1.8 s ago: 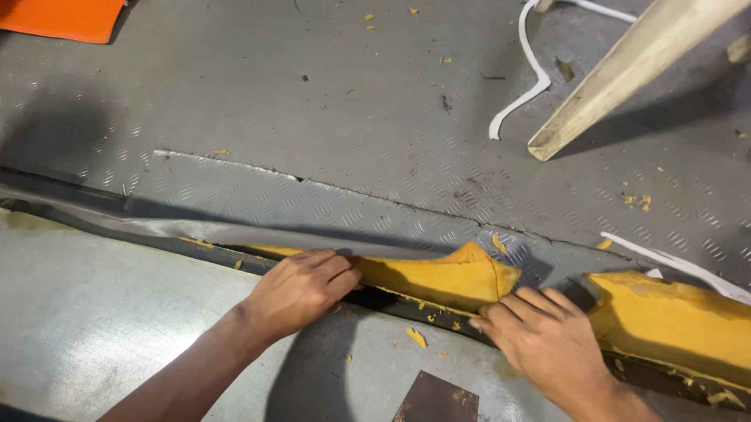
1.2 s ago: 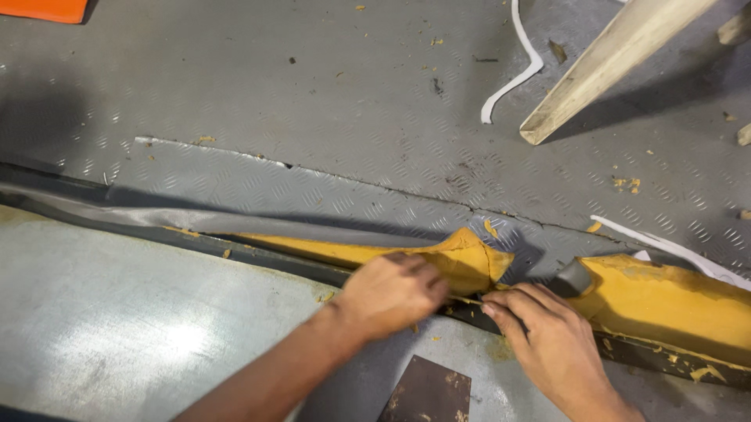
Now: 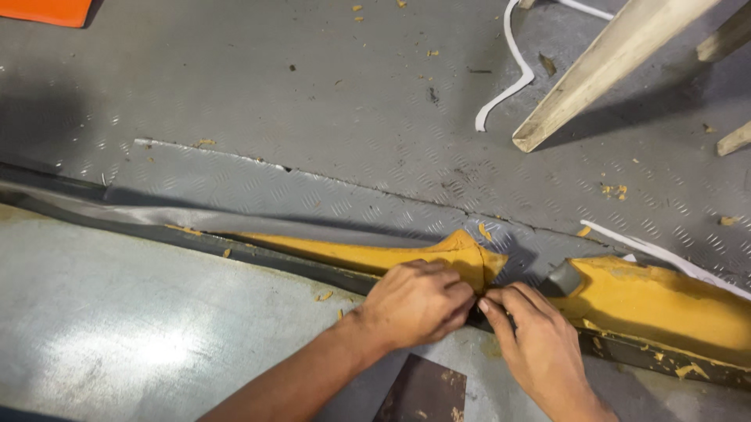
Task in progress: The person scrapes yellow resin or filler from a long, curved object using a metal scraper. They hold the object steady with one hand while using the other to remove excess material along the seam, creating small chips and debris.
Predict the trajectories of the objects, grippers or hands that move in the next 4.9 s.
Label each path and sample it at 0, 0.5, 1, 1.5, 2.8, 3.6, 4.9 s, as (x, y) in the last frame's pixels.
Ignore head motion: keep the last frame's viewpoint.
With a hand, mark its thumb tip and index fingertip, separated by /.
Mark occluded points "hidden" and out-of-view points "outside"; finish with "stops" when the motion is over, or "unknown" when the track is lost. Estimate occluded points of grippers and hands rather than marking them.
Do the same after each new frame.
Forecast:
flat brown metal scraper: (422, 393) (422, 393) (422, 393) (422, 393) (422, 393) (422, 393) (507, 348)
left hand: (466, 313)/(454, 302) (461, 311)/(455, 300) (448, 306)/(449, 293) (445, 310)/(451, 293) (421, 303)/(444, 277) (425, 299)/(430, 291) (401, 279)/(369, 265)
right hand: (487, 304)/(493, 295) (487, 303)/(492, 298) (487, 301)/(492, 296) (487, 303)/(492, 297) (484, 302)/(492, 298) (487, 305)/(493, 298) (513, 354)/(529, 331)

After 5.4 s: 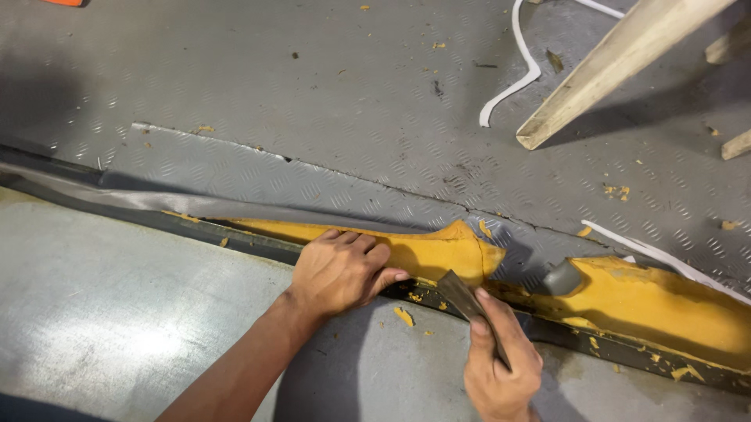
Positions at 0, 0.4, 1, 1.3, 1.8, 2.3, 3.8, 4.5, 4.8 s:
flat brown metal scraper: (475, 314) (478, 322) (492, 319) (493, 315) (500, 309) (464, 302) (478, 301) (469, 294) (480, 303)
right hand: (479, 324)/(493, 302) (483, 330)/(494, 308) (500, 319)/(517, 299) (503, 322)/(520, 300) (513, 322)/(528, 300) (474, 309)/(488, 288) (488, 307)/(503, 285) (481, 305)/(497, 283) (489, 304)/(506, 284)

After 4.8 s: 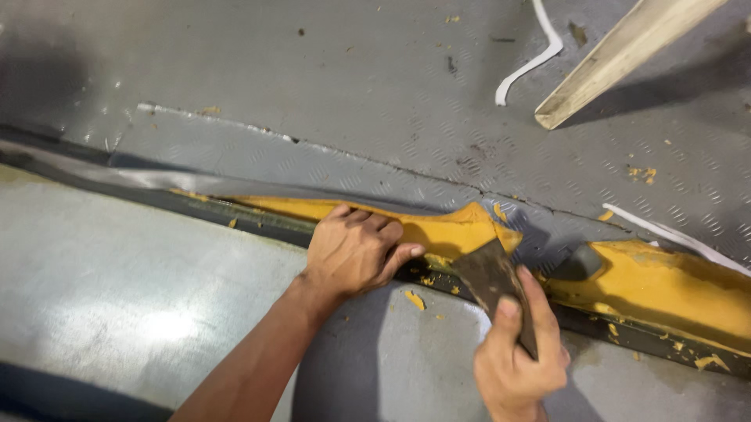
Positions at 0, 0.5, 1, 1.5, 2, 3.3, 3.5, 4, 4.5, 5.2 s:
flat brown metal scraper: (498, 291) (477, 276) (471, 291) (483, 306) (465, 305) (474, 308) (489, 313) (465, 301) stops
left hand: (417, 250)/(390, 242) (417, 248)/(391, 241) (415, 251)/(387, 240) (413, 261)/(385, 241) (382, 251)/(350, 240) (377, 247)/(347, 239) stops
right hand: (506, 292)/(524, 270) (490, 288)/(506, 266) (475, 298)/(495, 278) (486, 318)/(504, 294) (457, 320)/(478, 289) (471, 313)/(474, 294) (482, 315)/(484, 293) (462, 311)/(469, 286) stops

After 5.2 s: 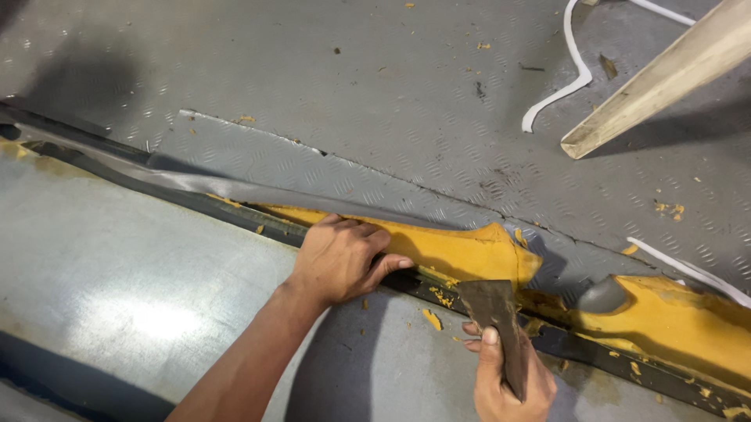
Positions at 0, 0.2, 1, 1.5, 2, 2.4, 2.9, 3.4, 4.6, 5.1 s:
flat brown metal scraper: (498, 327) (503, 334) (486, 311) (466, 310) (500, 322) (496, 320) (470, 304) (494, 324) (482, 317) (466, 309)
right hand: (493, 333)/(497, 315) (497, 329)/(502, 311) (480, 321)/(491, 300) (467, 313)/(477, 291) (492, 318)/(499, 298) (489, 317)/(497, 298) (461, 311)/(473, 288) (490, 326)/(499, 306) (471, 318)/(480, 292) (468, 318)/(473, 291)

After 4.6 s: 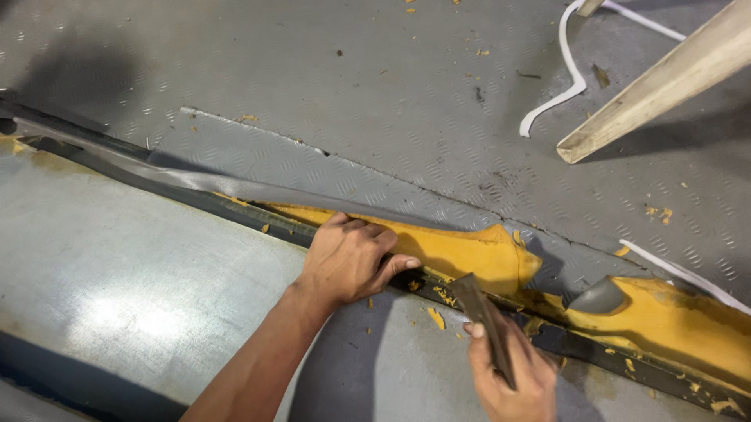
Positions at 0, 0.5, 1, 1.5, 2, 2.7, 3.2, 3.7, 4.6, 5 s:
flat brown metal scraper: (483, 321) (469, 314) (468, 320) (469, 315) (461, 306) (446, 300) (494, 326) (483, 319) (497, 338) (464, 280)
left hand: (413, 263)/(384, 250) (414, 259)/(383, 250) (415, 261)/(384, 246) (415, 261)/(386, 247) (416, 266)/(387, 249) (414, 263)/(389, 251) (414, 261)/(386, 252) (413, 263)/(389, 250) (408, 276)/(391, 262) (413, 267)/(417, 274)
right hand: (474, 322)/(482, 296) (470, 322)/(476, 296) (469, 320)/(473, 296) (465, 313)/(470, 288) (462, 318)/(467, 290) (451, 311)/(458, 286) (484, 328)/(496, 308) (476, 327)/(485, 308) (496, 351)/(493, 310) (484, 307)/(497, 274)

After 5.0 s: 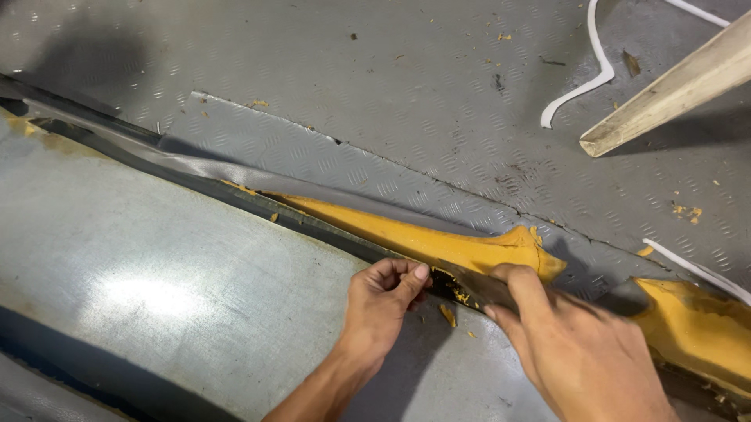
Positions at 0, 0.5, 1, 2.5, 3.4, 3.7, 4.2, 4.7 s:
flat brown metal scraper: (478, 286) (451, 269) hidden hidden (489, 307) (488, 321) (455, 288) (551, 311)
left hand: (423, 269)/(427, 276) (424, 262)/(426, 268) (421, 261)/(425, 266) (411, 265)/(416, 266) (420, 262)/(424, 266) (417, 263)/(420, 270) (410, 278)/(414, 282) (432, 287)/(423, 258)
right hand: (497, 315)/(513, 280) (496, 296)/(491, 269) (501, 302)/(467, 258) (490, 298)/(456, 266) (510, 331)/(505, 297) (512, 344)/(508, 314) (479, 318)/(478, 282) (556, 323)/(587, 321)

